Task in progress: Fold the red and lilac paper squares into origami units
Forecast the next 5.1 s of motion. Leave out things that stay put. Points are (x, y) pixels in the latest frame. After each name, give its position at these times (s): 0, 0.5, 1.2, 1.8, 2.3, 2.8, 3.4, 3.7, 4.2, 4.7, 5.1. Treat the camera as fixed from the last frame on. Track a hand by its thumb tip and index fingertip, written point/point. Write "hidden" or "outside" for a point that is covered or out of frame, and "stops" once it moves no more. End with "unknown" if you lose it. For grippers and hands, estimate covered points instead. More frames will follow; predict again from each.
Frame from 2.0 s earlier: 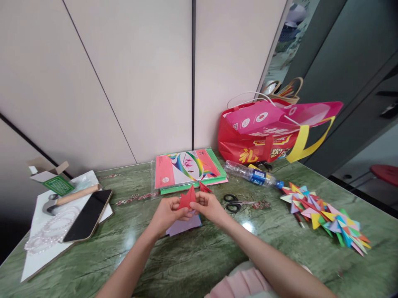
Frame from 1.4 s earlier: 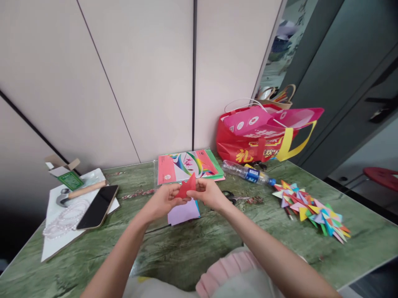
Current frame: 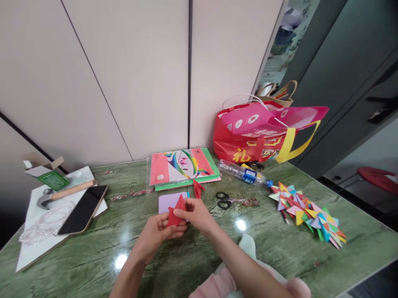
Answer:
red origami piece: (177, 213) (178, 215) (173, 220) (172, 217) (172, 212) (178, 214) (178, 221) stops
left hand: (182, 225)/(184, 219) (185, 220)/(184, 223) (177, 217)/(182, 212) (174, 212)/(174, 206) (170, 208)/(167, 207) (169, 208)/(172, 209) (169, 210)/(170, 213) stops
right hand: (174, 213)/(178, 211) (171, 216)/(183, 218) (176, 209)/(180, 207) (177, 203)/(178, 202) (172, 214)/(175, 207) (175, 212)/(178, 208) (174, 220)/(176, 216) stops

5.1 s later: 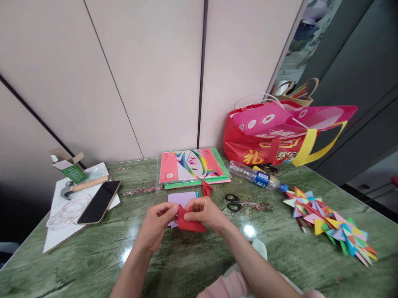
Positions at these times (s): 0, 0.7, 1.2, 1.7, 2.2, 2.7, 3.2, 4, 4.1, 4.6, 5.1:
red origami piece: (188, 219) (187, 220) (187, 220) (187, 218) (186, 218) (185, 222) (186, 204) (182, 201) (181, 208) (181, 212) (179, 213)
right hand: (183, 218)/(185, 214) (183, 220)/(185, 215) (183, 219)/(185, 214) (182, 216)/(185, 212) (181, 217)/(183, 213) (181, 218)/(183, 213) (188, 203)/(191, 198) (185, 204)/(186, 204) (184, 206)/(186, 206) (187, 201)/(187, 201) (186, 205)/(182, 198)

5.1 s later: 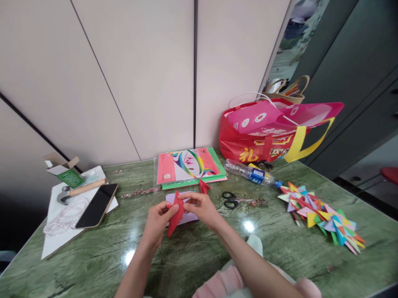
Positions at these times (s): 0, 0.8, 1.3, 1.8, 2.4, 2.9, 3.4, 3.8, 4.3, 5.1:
left hand: (181, 207)/(180, 212) (169, 196)/(180, 207) (181, 206)/(182, 206) (177, 203)/(178, 205) (177, 204)/(173, 198) (176, 203)/(175, 201) (180, 206)/(179, 202) (179, 204)/(180, 200) (178, 206)/(174, 203) (177, 207)/(177, 204)
right hand: (182, 206)/(178, 199) (183, 204)/(180, 201) (182, 215)/(178, 203) (180, 218)/(177, 203) (186, 199)/(180, 198) (182, 202)/(178, 199) (179, 212)/(178, 202) (179, 208)/(180, 205) (181, 205)/(181, 203) (182, 206)/(180, 208)

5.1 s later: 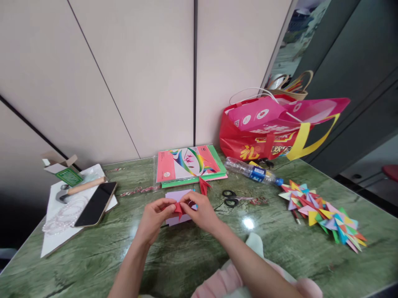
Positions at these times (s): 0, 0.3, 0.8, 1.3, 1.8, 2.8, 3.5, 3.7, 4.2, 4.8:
right hand: (181, 204)/(180, 207) (180, 206)/(178, 208) (181, 208)/(178, 210) (181, 209)/(180, 211) (182, 209)/(182, 212) (180, 207)/(179, 211) (178, 211)/(180, 203) (176, 214)/(178, 211) (178, 207)/(184, 206) (181, 204)/(184, 196)

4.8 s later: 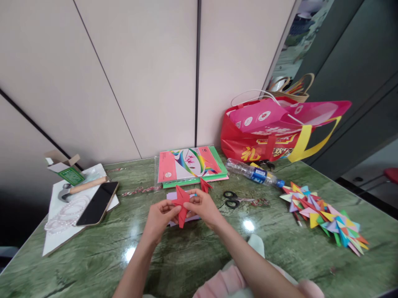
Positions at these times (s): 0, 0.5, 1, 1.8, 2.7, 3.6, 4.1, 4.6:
red origami piece: (182, 204) (185, 199) (188, 204) (177, 201) (207, 186) (207, 182) stops
lilac paper squares: (181, 209) (181, 209) (181, 209) (181, 209) (181, 209) (178, 206) (178, 199) (184, 198)
left hand: (183, 208)/(181, 208) (187, 211)/(184, 212) (190, 213)/(187, 221) (185, 205)/(186, 216) (181, 225)/(184, 215) (173, 203)/(178, 202) (178, 204)/(185, 205) (184, 220)/(182, 208)
right hand: (183, 204)/(186, 197) (182, 207)/(182, 201) (184, 204)/(186, 203) (182, 206)/(182, 205) (213, 191)/(209, 187) (201, 200)/(192, 193) (189, 207)/(189, 197) (195, 191)/(195, 186)

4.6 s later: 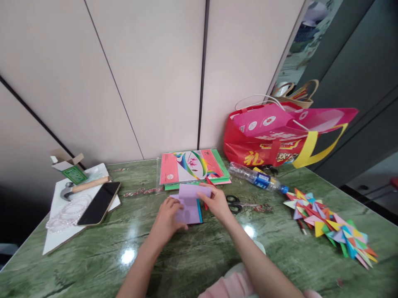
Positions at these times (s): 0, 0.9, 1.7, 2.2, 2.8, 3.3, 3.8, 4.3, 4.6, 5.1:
lilac paper squares: (190, 200) (185, 205) (185, 207) (185, 207) (181, 199) (182, 200) (184, 205) stops
red paper square: hidden hidden hidden hidden (189, 212) (189, 212) (192, 219) (190, 219) (192, 221) (190, 216)
left hand: (186, 223)/(184, 211) (183, 219)/(186, 209) (183, 221)/(190, 202) unknown
right hand: (198, 193)/(198, 189) (204, 205)/(192, 194) (198, 199)/(197, 191) (197, 201)/(196, 193) (200, 202)/(194, 194) (201, 204)/(195, 197) (200, 210)/(195, 199) (198, 209)/(195, 199) (200, 205)/(194, 198) (198, 202)/(197, 195)

